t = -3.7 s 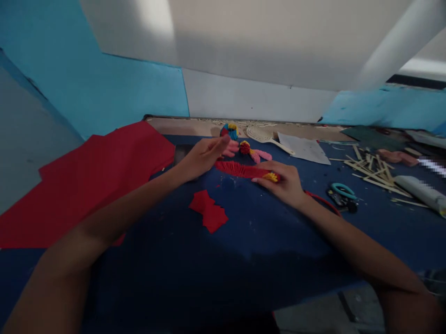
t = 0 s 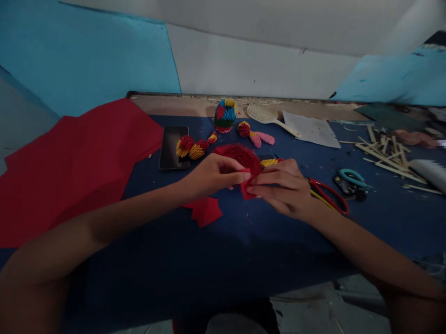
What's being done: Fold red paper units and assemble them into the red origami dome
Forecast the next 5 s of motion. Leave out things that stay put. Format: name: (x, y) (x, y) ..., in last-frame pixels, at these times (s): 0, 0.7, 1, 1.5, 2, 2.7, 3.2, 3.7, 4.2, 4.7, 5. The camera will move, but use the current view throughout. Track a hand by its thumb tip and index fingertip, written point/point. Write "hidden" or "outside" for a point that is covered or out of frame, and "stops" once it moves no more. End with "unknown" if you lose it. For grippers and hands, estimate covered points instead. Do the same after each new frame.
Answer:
small red paper piece: (249, 186) (254, 197) (246, 189) (246, 182) (251, 178) (251, 173) (250, 186) (248, 178) (245, 181) (245, 180) (240, 184)
left hand: (252, 178)/(249, 181) (247, 188)/(246, 193) (242, 188)/(244, 191) (241, 182)/(240, 185) (245, 179)/(248, 182) (241, 167)/(239, 173) (250, 188)/(247, 192) (241, 178)/(238, 182) (236, 180)/(238, 184) (238, 181)/(239, 192) (238, 179)/(241, 190)
right hand: (257, 191)/(249, 194) (264, 196)/(258, 199) (250, 194)/(247, 192) (249, 187)/(248, 179) (251, 183)/(250, 178) (250, 184)/(252, 175) (245, 195)/(246, 182) (251, 178)/(251, 175) (250, 181)/(245, 181) (257, 184)/(248, 183) (256, 187)/(246, 188)

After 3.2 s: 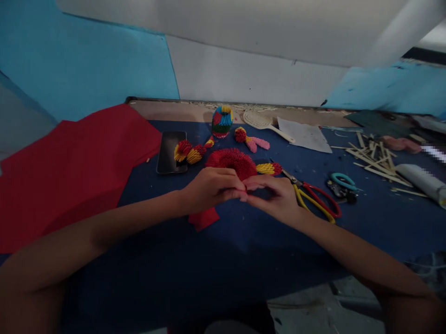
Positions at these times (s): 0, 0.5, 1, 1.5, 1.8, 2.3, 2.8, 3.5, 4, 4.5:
small red paper piece: (246, 190) (244, 182) (241, 185) (241, 185) (236, 188) (238, 187) (241, 198) (246, 183) (244, 180) (242, 181)
left hand: (245, 192)/(243, 196) (238, 182)/(235, 187) (233, 185)/(235, 188) (234, 186)/(235, 196) (234, 183)/(237, 194) (233, 186)/(234, 196) (237, 199)/(238, 202) (243, 184)/(243, 190) (243, 184)/(245, 191) (236, 184)/(233, 192)
right hand: (241, 199)/(242, 187) (247, 183)/(247, 180) (246, 185)/(241, 186) (252, 188)/(244, 187) (251, 191)/(242, 192) (245, 188)/(241, 179) (247, 193)/(241, 173) (250, 190)/(246, 188) (248, 181)/(250, 183) (243, 183)/(255, 180)

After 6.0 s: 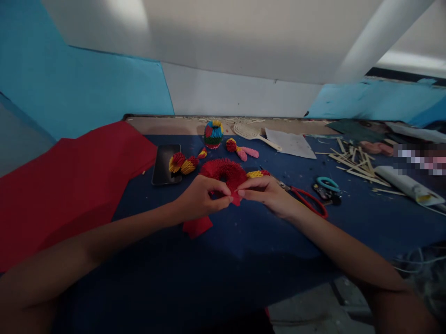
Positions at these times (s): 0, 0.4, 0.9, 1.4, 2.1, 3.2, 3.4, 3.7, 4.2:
small red paper piece: (236, 198) (236, 200) (230, 198) (232, 195) (233, 190) (234, 185) (234, 191) stops
left hand: (231, 199)/(233, 203) (229, 199)/(231, 202) (226, 193)/(227, 199) (228, 197)/(230, 201) (225, 187)/(231, 194) (230, 184)/(232, 191) (231, 190)/(233, 194) (232, 196)/(232, 197) (229, 196)/(231, 197)
right hand: (237, 195)/(236, 194) (237, 195)/(235, 199) (230, 199)/(230, 198) (236, 196)/(231, 198) (239, 189)/(233, 185) (238, 184)/(235, 185) (236, 191)/(232, 191) (235, 194)/(232, 195) (235, 194)/(230, 196)

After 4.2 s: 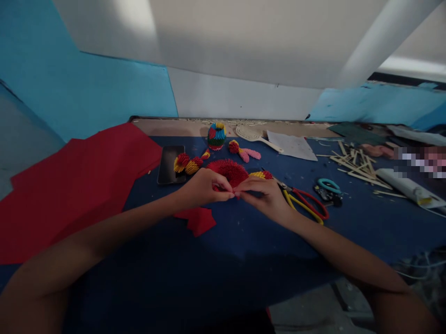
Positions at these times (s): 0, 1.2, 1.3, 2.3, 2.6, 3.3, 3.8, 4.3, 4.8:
small red paper piece: (236, 193) (234, 190) (233, 189) (235, 188) (235, 188) (239, 192) (248, 171) (263, 159) (265, 162)
left hand: (232, 196)/(234, 197) (231, 190)/(233, 195) (231, 186)/(234, 192) (235, 183)/(235, 190) (236, 189)/(234, 187) (237, 192)/(239, 194) (223, 196)/(231, 185) (225, 165)/(224, 166) (223, 176)/(228, 153)
right hand: (238, 194)/(233, 196) (238, 187)/(235, 188) (240, 190)/(231, 188) (240, 186)/(237, 185) (238, 188)/(238, 185) (238, 195)/(241, 192) (249, 171)/(246, 168) (265, 155)/(262, 158) (266, 155)/(264, 163)

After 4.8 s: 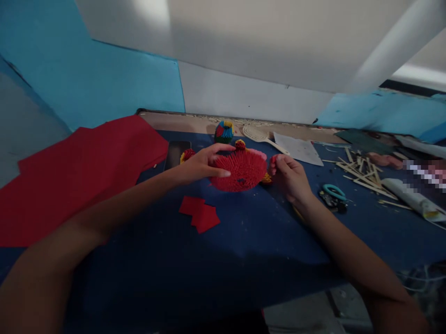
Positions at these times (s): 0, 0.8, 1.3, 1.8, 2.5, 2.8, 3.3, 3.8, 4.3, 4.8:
red origami dome: (238, 170) (226, 184) (225, 184) (227, 185) (223, 184) (224, 185) (225, 183) (233, 169) (224, 176) (225, 174)
small red paper piece: (273, 163) (251, 161) (249, 163) (247, 164) (241, 164) (241, 164) hidden hidden hidden hidden
left hand: (230, 174)/(236, 152) (237, 177)/(242, 166) (239, 179)/(236, 164) (240, 180)/(234, 166) (238, 185)/(233, 164) (238, 183)/(233, 163) (238, 179)/(234, 159) (236, 160)/(232, 166) (219, 186)/(222, 182) (220, 168)/(219, 172)
right hand: (275, 156)/(271, 164) (252, 162)/(249, 156) (251, 162)/(248, 157) (247, 163)/(247, 160) (239, 169)/(242, 164) (238, 169)/(244, 166) (240, 172)/(244, 160) (238, 178)/(238, 168) (231, 195)/(230, 182) (202, 228)/(203, 219)

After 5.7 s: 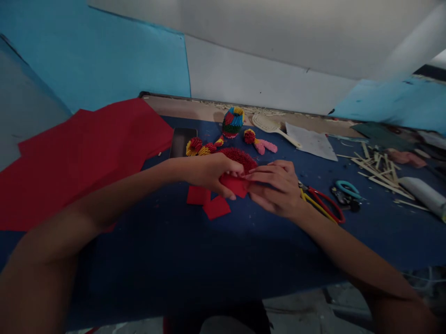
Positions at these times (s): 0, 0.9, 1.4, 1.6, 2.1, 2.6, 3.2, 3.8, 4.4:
small red paper piece: (236, 185) (243, 170) (244, 170) (244, 168) (248, 174) (252, 175) (255, 168) (257, 168) (252, 174)
left hand: (233, 201)/(238, 186) (239, 179)/(238, 170) (245, 177)/(239, 172) (241, 175)/(240, 174) (245, 176)/(242, 182) (254, 181)/(246, 189) (253, 168)/(255, 171) (249, 171)/(251, 175) (244, 172)/(246, 177)
right hand: (248, 190)/(244, 192) (248, 179)/(241, 178) (247, 173)/(243, 168) (250, 170)/(248, 167) (250, 168)/(250, 170) (255, 173)/(259, 166) (258, 178)/(252, 177) (254, 172)/(255, 168) (251, 176)/(255, 171)

